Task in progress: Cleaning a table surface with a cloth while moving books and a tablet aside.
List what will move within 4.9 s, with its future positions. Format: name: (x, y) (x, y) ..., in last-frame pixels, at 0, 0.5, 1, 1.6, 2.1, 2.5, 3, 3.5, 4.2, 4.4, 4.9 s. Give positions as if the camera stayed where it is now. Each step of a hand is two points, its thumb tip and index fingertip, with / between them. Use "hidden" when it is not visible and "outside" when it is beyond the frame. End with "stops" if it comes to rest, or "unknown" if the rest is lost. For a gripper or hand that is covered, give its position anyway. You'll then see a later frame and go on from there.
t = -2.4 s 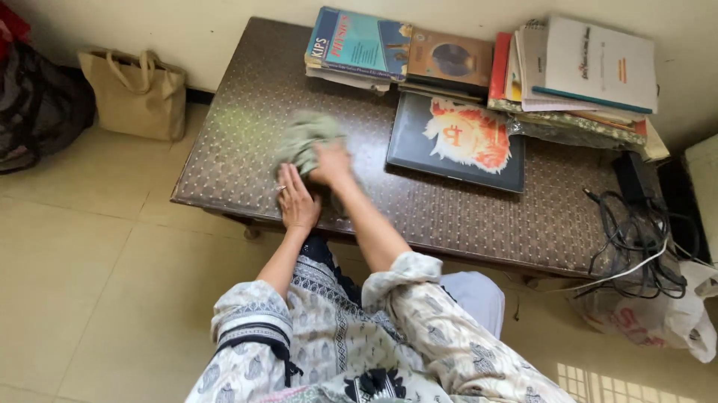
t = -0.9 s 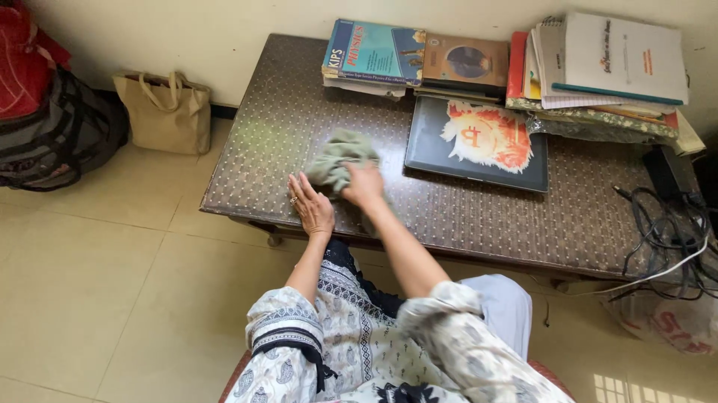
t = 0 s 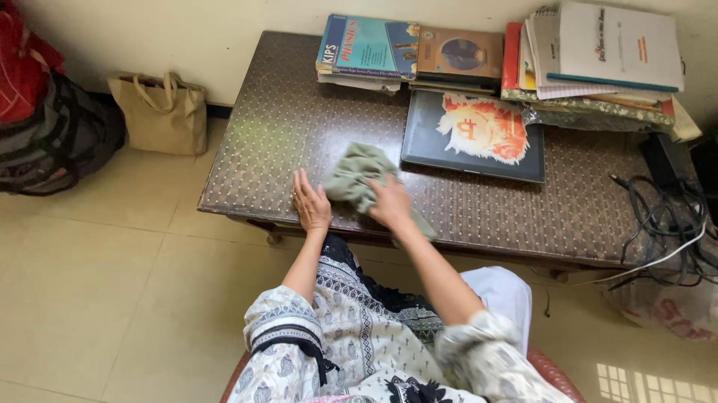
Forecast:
green cleaning cloth: (363, 179) (347, 166) (346, 157) (353, 162) (352, 160) (345, 158) (236, 166) (367, 152) (268, 160) (334, 144) (297, 158)
left hand: (320, 185)/(300, 168) (324, 183)/(310, 169) (360, 222)/(335, 187) (354, 165)/(359, 158) (380, 159)/(345, 144) (369, 171)/(348, 139) (263, 168)/(230, 152) (381, 168)/(368, 139) (294, 165)/(268, 145) (354, 158)/(333, 128) (316, 171)/(294, 141)
right hand: (371, 208)/(368, 179) (354, 192)/(348, 165) (338, 179)/(353, 162) (357, 177)/(362, 165) (357, 188)/(362, 178) (392, 187)/(392, 185) (391, 187)/(391, 186) (397, 185)/(395, 184) stops

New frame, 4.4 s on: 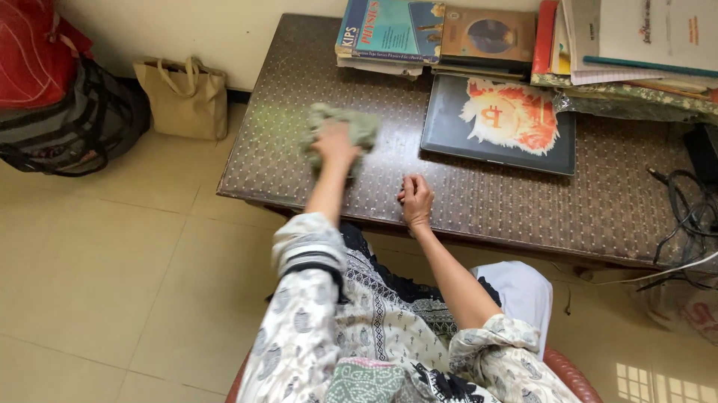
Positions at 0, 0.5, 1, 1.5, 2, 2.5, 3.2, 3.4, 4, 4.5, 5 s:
green cleaning cloth: (342, 137) (305, 151) (273, 163) (411, 181) (284, 158) (313, 159) (424, 178) (341, 158) (340, 154) (394, 193) (359, 158)
left hand: (362, 151)/(341, 120) (324, 164)/(302, 133) (298, 173)/(275, 145) (415, 206)/(420, 174) (293, 180)/(276, 145) (329, 179)/(310, 146) (425, 196)/(427, 166) (349, 179)/(334, 148) (351, 176)/(333, 142) (388, 225)/(396, 185) (357, 178)/(359, 145)
right hand: (406, 176)/(404, 183) (411, 177)/(404, 183) (410, 177)/(410, 173) (416, 194)/(427, 178) (378, 210)/(386, 195) (385, 205)/(396, 194) (427, 184)/(437, 173) (391, 192)/(399, 181) (402, 193)/(409, 176) (398, 223)/(402, 182) (368, 172)/(363, 144)

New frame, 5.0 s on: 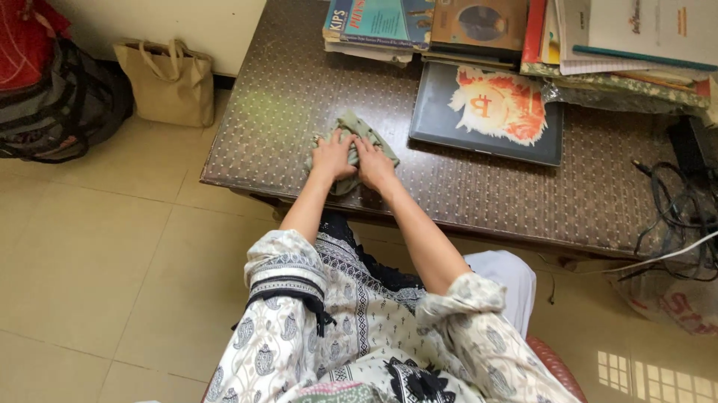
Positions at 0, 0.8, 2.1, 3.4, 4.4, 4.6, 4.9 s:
green cleaning cloth: (353, 150) (375, 143) (379, 173) (394, 163) (418, 172) (435, 177) (325, 158)
left hand: (352, 171)/(354, 137) (382, 173)/(383, 137) (368, 203)/(385, 176) (383, 181)/(396, 158) (416, 194)/(426, 173) (430, 202)/(441, 177) (321, 173)/(326, 147)
right hand: (362, 164)/(358, 136) (384, 174)/(388, 149) (391, 205)/(389, 174) (415, 205)/(424, 173) (428, 203)/(429, 173) (448, 208)/(449, 181) (416, 213)/(420, 186)

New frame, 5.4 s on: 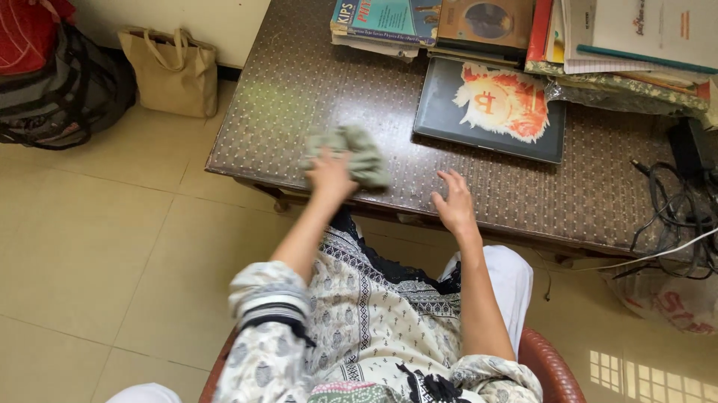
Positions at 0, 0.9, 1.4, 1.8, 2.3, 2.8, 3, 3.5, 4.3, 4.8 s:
green cleaning cloth: (348, 157) (363, 148) (386, 165) (432, 167) (411, 162) (367, 132) (421, 90) (487, 82) (373, 81) (375, 148)
left hand: (356, 186)/(346, 150) (359, 180)/(359, 152) (383, 197)/(392, 161) (439, 205)/(443, 165) (374, 190)/(380, 159) (339, 153)/(328, 138) (340, 150)/(325, 137) (336, 158)/(330, 141) (323, 162)/(306, 139) (320, 162)/(311, 143)
right hand: (436, 193)/(444, 171) (363, 185)/(359, 138) (392, 198)/(393, 155) (451, 204)/(463, 171) (384, 205)/(394, 153) (377, 151)/(360, 136) (416, 112)/(405, 90) (464, 87)/(485, 77) (367, 105)/(367, 76) (383, 176)/(371, 148)

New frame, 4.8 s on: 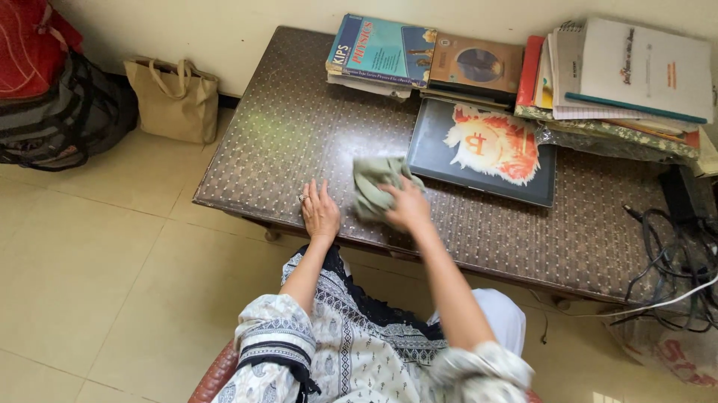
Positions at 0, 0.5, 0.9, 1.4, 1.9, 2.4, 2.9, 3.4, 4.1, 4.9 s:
green cleaning cloth: (384, 187) (430, 209) (370, 193) (495, 230) (351, 194) (366, 174) (338, 192) (281, 178) (360, 155) (249, 167)
left hand: (329, 198)/(321, 179) (328, 200)/(317, 178) (329, 200)/(328, 185) (329, 200)/(327, 186) (348, 189)/(334, 174) (405, 183)/(380, 163) (375, 202)/(353, 187) (303, 202)/(289, 169) (384, 179)/(369, 148) (270, 187)/(258, 161)
right hand: (391, 215)/(380, 187) (408, 232)/(424, 202) (370, 224)/(365, 195) (465, 244)/(486, 223) (346, 233)/(349, 193) (363, 185)/(356, 176) (338, 241)/(338, 214) (408, 225)/(414, 211) (410, 232)/(416, 213) (413, 231)/(415, 210)

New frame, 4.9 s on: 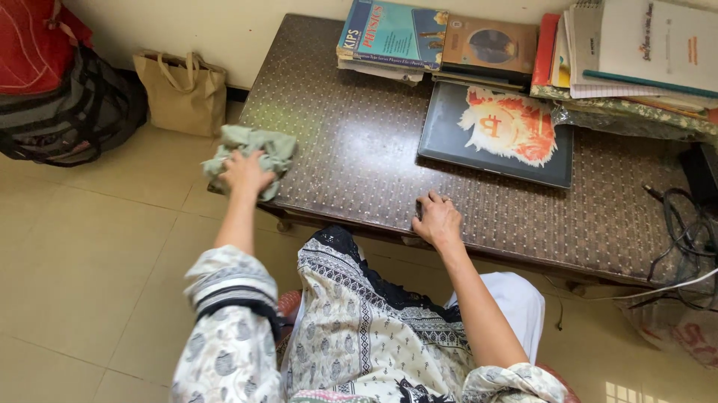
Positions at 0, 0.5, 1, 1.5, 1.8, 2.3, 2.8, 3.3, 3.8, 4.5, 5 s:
green cleaning cloth: (250, 158) (390, 175) (347, 187) (394, 176) (411, 182) (233, 165) (336, 136) (365, 183) (304, 168) (332, 167) (227, 162)
left hand: (272, 177)/(260, 151) (411, 203)/(397, 171) (345, 203)/(356, 185) (407, 196)/(407, 190) (426, 221)/(433, 194) (262, 176)/(244, 155) (354, 155)/(349, 137) (378, 207)/(381, 183) (332, 185)/(319, 162) (356, 190)/(349, 172) (260, 167)/(241, 148)
right hand: (416, 219)/(419, 198) (417, 208)/(434, 178) (387, 224)/(399, 203) (426, 210)/(432, 193) (435, 208)/(441, 191) (432, 219)/(438, 203) (433, 222)/(440, 206) (445, 214)/(447, 201) (441, 211)/(445, 201) (428, 212)/(440, 193) (421, 222)/(430, 215)

